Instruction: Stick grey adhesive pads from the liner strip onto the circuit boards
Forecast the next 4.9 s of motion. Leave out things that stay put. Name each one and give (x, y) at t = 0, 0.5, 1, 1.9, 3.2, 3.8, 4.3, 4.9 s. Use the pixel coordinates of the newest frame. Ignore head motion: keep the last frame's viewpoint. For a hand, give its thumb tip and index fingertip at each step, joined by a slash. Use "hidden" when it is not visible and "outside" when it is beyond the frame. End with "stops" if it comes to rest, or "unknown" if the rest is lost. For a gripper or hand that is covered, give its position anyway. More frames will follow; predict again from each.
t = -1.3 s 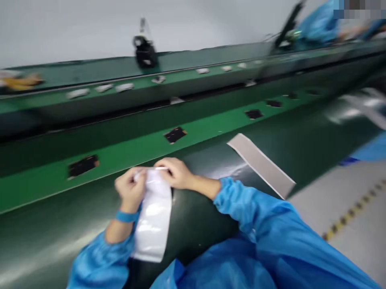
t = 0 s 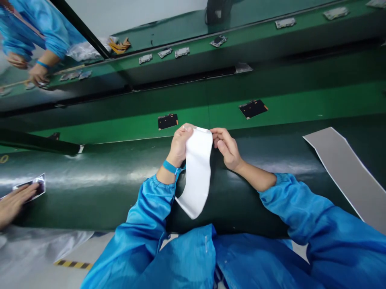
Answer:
white glossy liner strip: (197, 172) (158, 154) (189, 168) (192, 184) (193, 185) (194, 187) (191, 190) (175, 210)
left hand: (195, 128)/(192, 132) (145, 117)/(152, 122) (184, 133)/(182, 139) (185, 145)/(185, 150) (192, 148)/(189, 154) (194, 149)/(191, 155) (191, 149)/(188, 156) (186, 170)/(187, 173)
right hand: (217, 142)/(210, 133) (209, 130)/(202, 132) (204, 137)/(199, 137) (198, 144)/(198, 147) (199, 145)/(200, 147) (197, 147)/(194, 144) (202, 139)/(203, 131) (166, 121)/(163, 109)

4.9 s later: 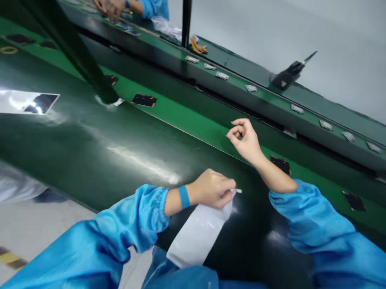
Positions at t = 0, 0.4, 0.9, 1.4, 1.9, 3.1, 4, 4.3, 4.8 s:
white glossy liner strip: (202, 229) (198, 240) (200, 241) (199, 241) (198, 239) stops
left hand: (230, 192)/(230, 195) (235, 205)/(232, 203) (236, 205)/(232, 204) (236, 204)/(229, 205) (235, 205)/(230, 205) (235, 203)/(234, 201) (233, 202)/(232, 200) (233, 204)/(234, 202) (235, 205)/(229, 204)
right hand: (228, 136)/(232, 126) (151, 105)/(150, 95) (147, 109)/(144, 101) (154, 112)/(149, 105) (161, 114)/(155, 109) (176, 122)/(169, 116) (187, 131)/(191, 113) (185, 118)/(188, 107) (153, 111)/(153, 113)

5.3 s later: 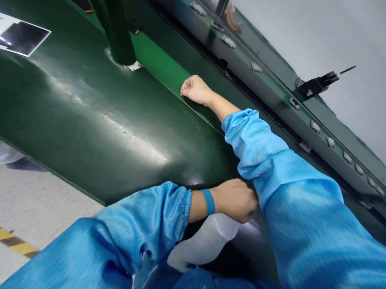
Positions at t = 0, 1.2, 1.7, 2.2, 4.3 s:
white glossy liner strip: (206, 240) (224, 185) (230, 181) (227, 210) (236, 216)
right hand: (183, 93)/(184, 95) (238, 166)/(237, 163) (246, 163)/(237, 160) (244, 167)/(240, 162) (257, 165)/(264, 151)

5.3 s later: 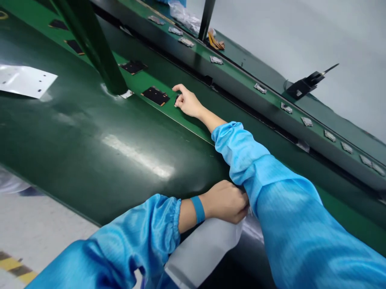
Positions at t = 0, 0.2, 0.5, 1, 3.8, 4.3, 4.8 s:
white glossy liner strip: (205, 249) (205, 249) (206, 249) (206, 248) hidden hidden (225, 220)
right hand: (180, 104)/(172, 93) (182, 105)/(173, 96) (186, 107)/(177, 97) (191, 112)/(183, 102) unknown

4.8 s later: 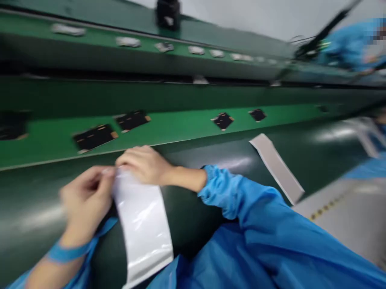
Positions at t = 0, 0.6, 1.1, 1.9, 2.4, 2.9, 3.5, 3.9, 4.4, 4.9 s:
white glossy liner strip: (145, 225) (150, 222) (142, 227) (143, 236) (143, 238) (144, 240) (143, 241) stops
black circuit board: hidden (15, 136) (15, 136) (15, 136) (15, 136) (46, 138) hidden hidden hidden (118, 125)
left hand: (121, 168)/(114, 176) (118, 173)/(121, 181) (120, 174)/(124, 182) (125, 176)/(129, 185) (127, 175)/(133, 180) (129, 176)/(134, 181) (129, 176)/(135, 182) (130, 176)/(134, 184) stops
right hand: (115, 169)/(116, 173) (122, 168)/(128, 174) (124, 169)/(116, 171) (113, 146)/(107, 137) (91, 102)/(86, 96) (116, 116)/(109, 112) (107, 124)/(98, 115) (120, 123)/(109, 114) (133, 122)/(123, 110) (72, 141)/(80, 141)

